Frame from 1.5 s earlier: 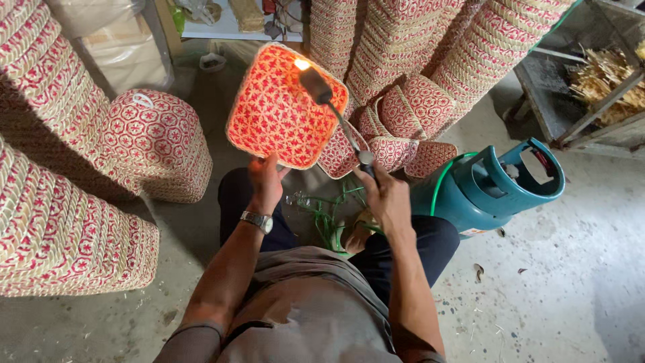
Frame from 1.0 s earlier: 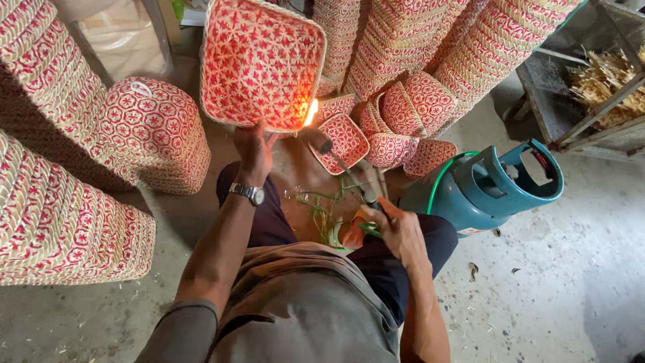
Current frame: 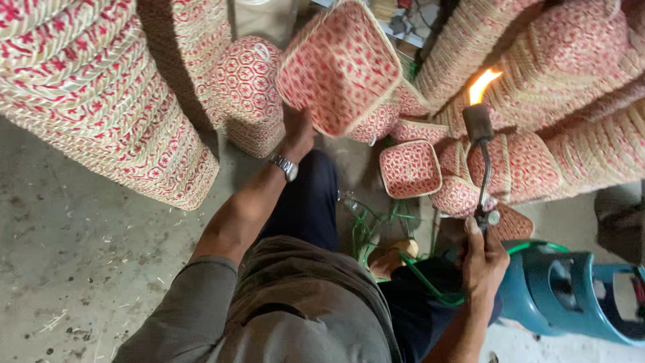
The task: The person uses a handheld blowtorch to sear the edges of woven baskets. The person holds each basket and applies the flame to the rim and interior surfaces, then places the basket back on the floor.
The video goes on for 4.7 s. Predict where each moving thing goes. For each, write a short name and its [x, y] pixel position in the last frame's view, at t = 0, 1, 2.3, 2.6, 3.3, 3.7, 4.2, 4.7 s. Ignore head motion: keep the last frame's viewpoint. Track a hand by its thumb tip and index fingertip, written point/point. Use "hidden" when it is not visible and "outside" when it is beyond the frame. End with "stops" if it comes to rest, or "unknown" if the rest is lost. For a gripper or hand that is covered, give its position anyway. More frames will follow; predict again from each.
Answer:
gas blowtorch: [486, 166] [453, 139] [468, 122] [485, 129] [478, 134] [474, 132] [480, 128] [480, 131]
square red-patterned woven basket: [340, 69] [261, 50] [264, 64] [258, 65] stops
square red-patterned woven basket: [410, 169] [410, 169] [410, 169] [410, 169] [410, 169] [397, 166] [390, 187] [391, 179]
left hand: [310, 110]/[294, 91] [261, 80]/[242, 54] [271, 76]/[238, 46] [327, 116]/[318, 95] [397, 199]/[395, 185] [400, 211]/[397, 191] [370, 196]/[353, 193] [376, 190]/[371, 191]
right hand: [472, 221]/[465, 233] [446, 195]/[439, 209] [460, 165]/[453, 179] [473, 169]/[464, 179] [471, 178]/[465, 185] [474, 176]/[473, 176] [480, 171]/[479, 167] [479, 172]/[478, 167]

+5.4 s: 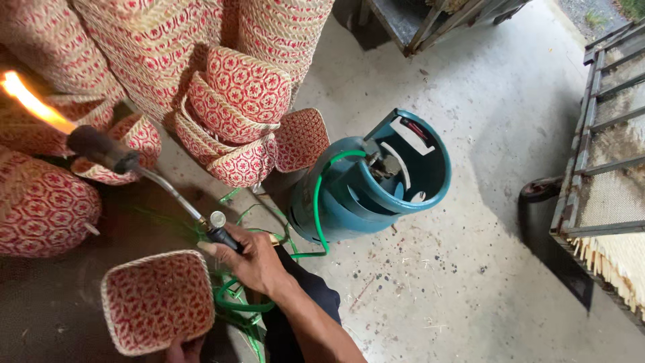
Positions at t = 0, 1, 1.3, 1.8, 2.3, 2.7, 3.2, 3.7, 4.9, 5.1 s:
gas blowtorch: [158, 182] [241, 203] [234, 266] [246, 344] outside outside outside outside outside outside
square red-patterned woven basket: [158, 302] [0, 348] outside outside outside outside outside outside outside outside
left hand: [184, 324]/[174, 312] [129, 349]/[88, 342] [13, 343]/outside outside outside outside outside outside outside outside
right hand: [207, 249]/[214, 243] [268, 271]/[267, 284] [266, 340]/[264, 343] outside outside outside outside outside outside outside

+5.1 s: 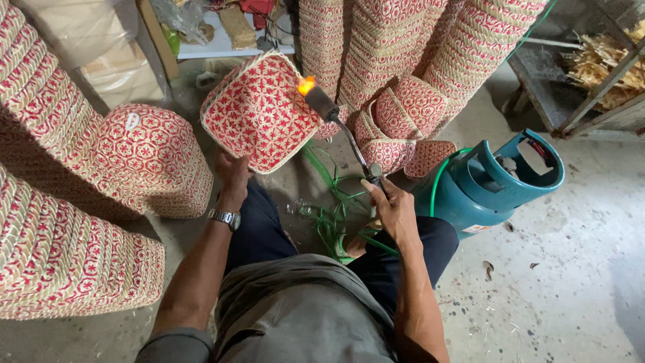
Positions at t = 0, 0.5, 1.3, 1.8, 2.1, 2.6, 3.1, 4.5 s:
gas blowtorch: [350, 138] [349, 138] [346, 152] [347, 138] [380, 123] [401, 119] [352, 125] [305, 164]
square red-patterned woven basket: [262, 113] [272, 123] [288, 125] [280, 125] [298, 134] [332, 163] [315, 192] [280, 133]
left hand: [249, 152]/[233, 137] [254, 163]/[233, 142] [274, 168]/[255, 147] [278, 171]/[264, 156] [298, 182]/[288, 168] [279, 193]/[291, 215] [265, 183]/[270, 177] [258, 178]/[251, 165]
right hand: [368, 186]/[372, 182] [364, 176]/[368, 174] [354, 189]/[361, 187] [353, 182]/[361, 173] [351, 177]/[358, 185] [376, 174]/[386, 182] [359, 179]/[369, 172] [323, 196]/[335, 196]

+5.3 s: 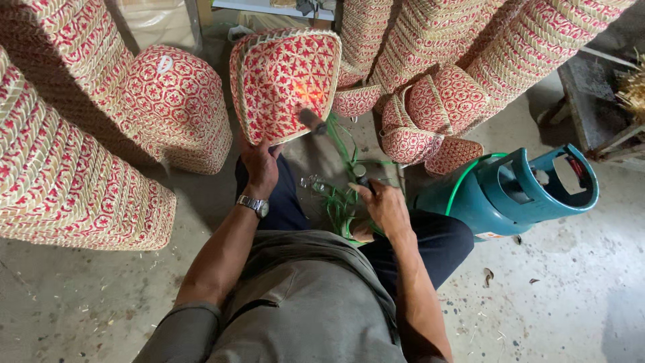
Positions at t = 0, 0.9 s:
gas blowtorch: [339, 148] [357, 156]
square red-patterned woven basket: [285, 86] [270, 79]
right hand: [356, 185]/[367, 186] [376, 194]/[385, 191]

